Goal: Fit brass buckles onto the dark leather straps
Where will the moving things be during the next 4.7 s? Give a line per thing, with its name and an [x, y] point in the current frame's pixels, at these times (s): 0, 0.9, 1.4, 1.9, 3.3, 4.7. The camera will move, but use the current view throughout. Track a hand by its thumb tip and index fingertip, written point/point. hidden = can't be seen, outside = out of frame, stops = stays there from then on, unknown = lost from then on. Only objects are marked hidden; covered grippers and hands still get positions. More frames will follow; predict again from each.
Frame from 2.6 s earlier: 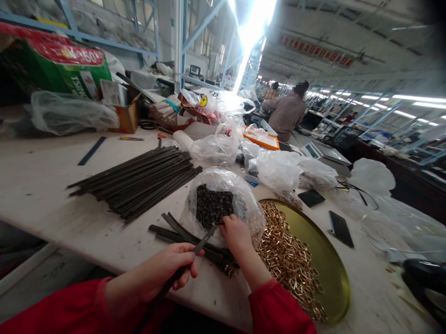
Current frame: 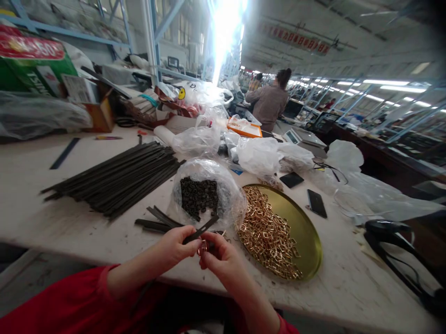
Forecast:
dark leather strap: [190, 238] [194, 250] [185, 243] [184, 243] [185, 242] [187, 247]
left hand: [204, 242]/[197, 247] [196, 257]/[197, 260] [199, 247]/[193, 255] [198, 250]/[191, 259] [197, 246]/[190, 257] [200, 252]/[194, 258]
right hand: [200, 255]/[199, 237] [204, 246]/[200, 241] [203, 248]/[205, 235] [201, 250]/[198, 245] [204, 247]/[208, 234] [198, 251]/[203, 242]

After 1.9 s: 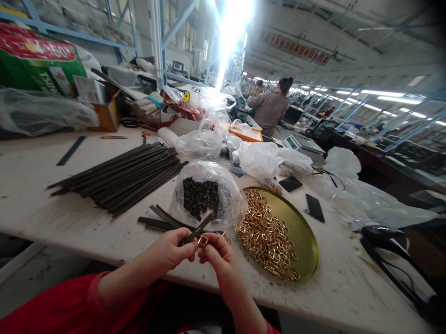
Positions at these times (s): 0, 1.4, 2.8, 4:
dark leather strap: [188, 238] [189, 238] [190, 243] [179, 246]
left hand: [201, 246]/[194, 254] [200, 243]/[193, 253] [202, 248]/[196, 254] [185, 246]/[180, 257]
right hand: [204, 246]/[201, 241] [207, 243]/[210, 232] [201, 247]/[205, 239] [211, 244]/[214, 235]

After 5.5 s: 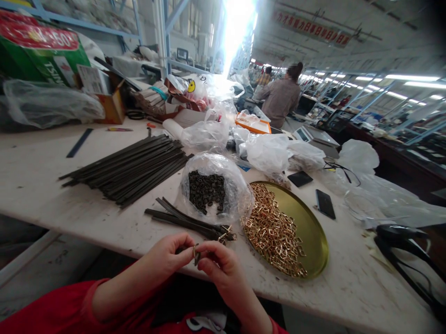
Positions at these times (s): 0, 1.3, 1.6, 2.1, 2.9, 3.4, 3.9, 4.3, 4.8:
dark leather strap: [183, 250] [194, 251] [191, 251] [197, 240] [193, 208] [202, 231] [199, 254] [195, 247] [191, 257]
brass buckle: [195, 252] [201, 246] [204, 248] [203, 244] [205, 209] [204, 231] [202, 248] [207, 253] [212, 259]
left hand: [200, 250]/[195, 258] [201, 250]/[203, 256] [200, 250]/[203, 254] [200, 250]/[209, 235] [198, 214]/[197, 221] [201, 233]/[206, 223] [202, 248]/[206, 229] [200, 251]/[199, 251] [191, 270]/[205, 249]
right hand: [199, 259]/[194, 254] [205, 255]/[197, 248] [207, 255]/[198, 252] [205, 241]/[200, 250] [208, 208]/[208, 213] [207, 235]/[207, 233] [205, 247]/[194, 240] [208, 241]/[205, 238] [202, 256]/[199, 259]

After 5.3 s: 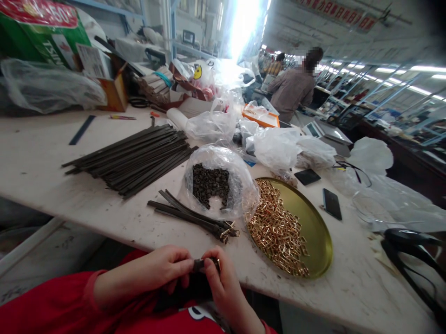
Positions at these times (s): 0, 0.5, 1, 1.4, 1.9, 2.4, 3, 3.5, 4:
dark leather strap: [195, 265] [198, 240] [164, 226] stops
dark leather strap: hidden hidden hidden hidden [191, 221] [173, 210] [184, 210] [180, 215] [189, 210]
left hand: [199, 268]/[195, 278] [207, 239]/[205, 240] [168, 166]/[165, 165] [159, 167]/[159, 165] [188, 224]/[192, 223] [184, 203]/[186, 202] [184, 214]/[189, 214] [184, 218]/[193, 213] [195, 213]/[197, 223]
right hand: [208, 263]/[202, 263] [216, 241]/[210, 238] [206, 238]/[202, 226] [209, 242]/[210, 225] [211, 197]/[206, 201] [203, 182]/[204, 173] [225, 195]/[221, 193] [221, 194]/[219, 194] [226, 188]/[224, 194]

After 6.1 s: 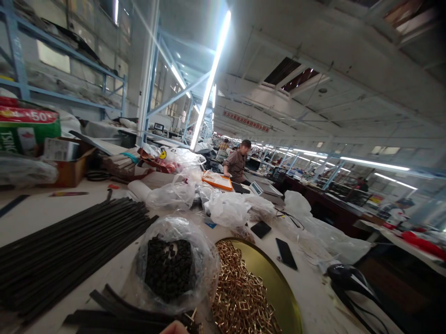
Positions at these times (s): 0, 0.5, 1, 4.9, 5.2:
brass buckle: hidden hidden hidden outside [167, 326]

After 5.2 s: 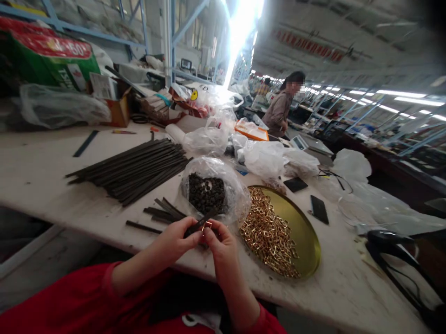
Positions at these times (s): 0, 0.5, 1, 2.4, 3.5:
brass buckle: [207, 226] [203, 227] hidden [208, 233] [201, 239]
left hand: [204, 233]/[201, 236] [201, 230]/[197, 236] [195, 235]/[198, 240] [194, 239]/[194, 248] [199, 241]/[192, 251]
right hand: [206, 229]/[205, 223] [205, 229]/[203, 224] [206, 222]/[201, 228] [211, 232]/[211, 226] [212, 245]/[201, 235]

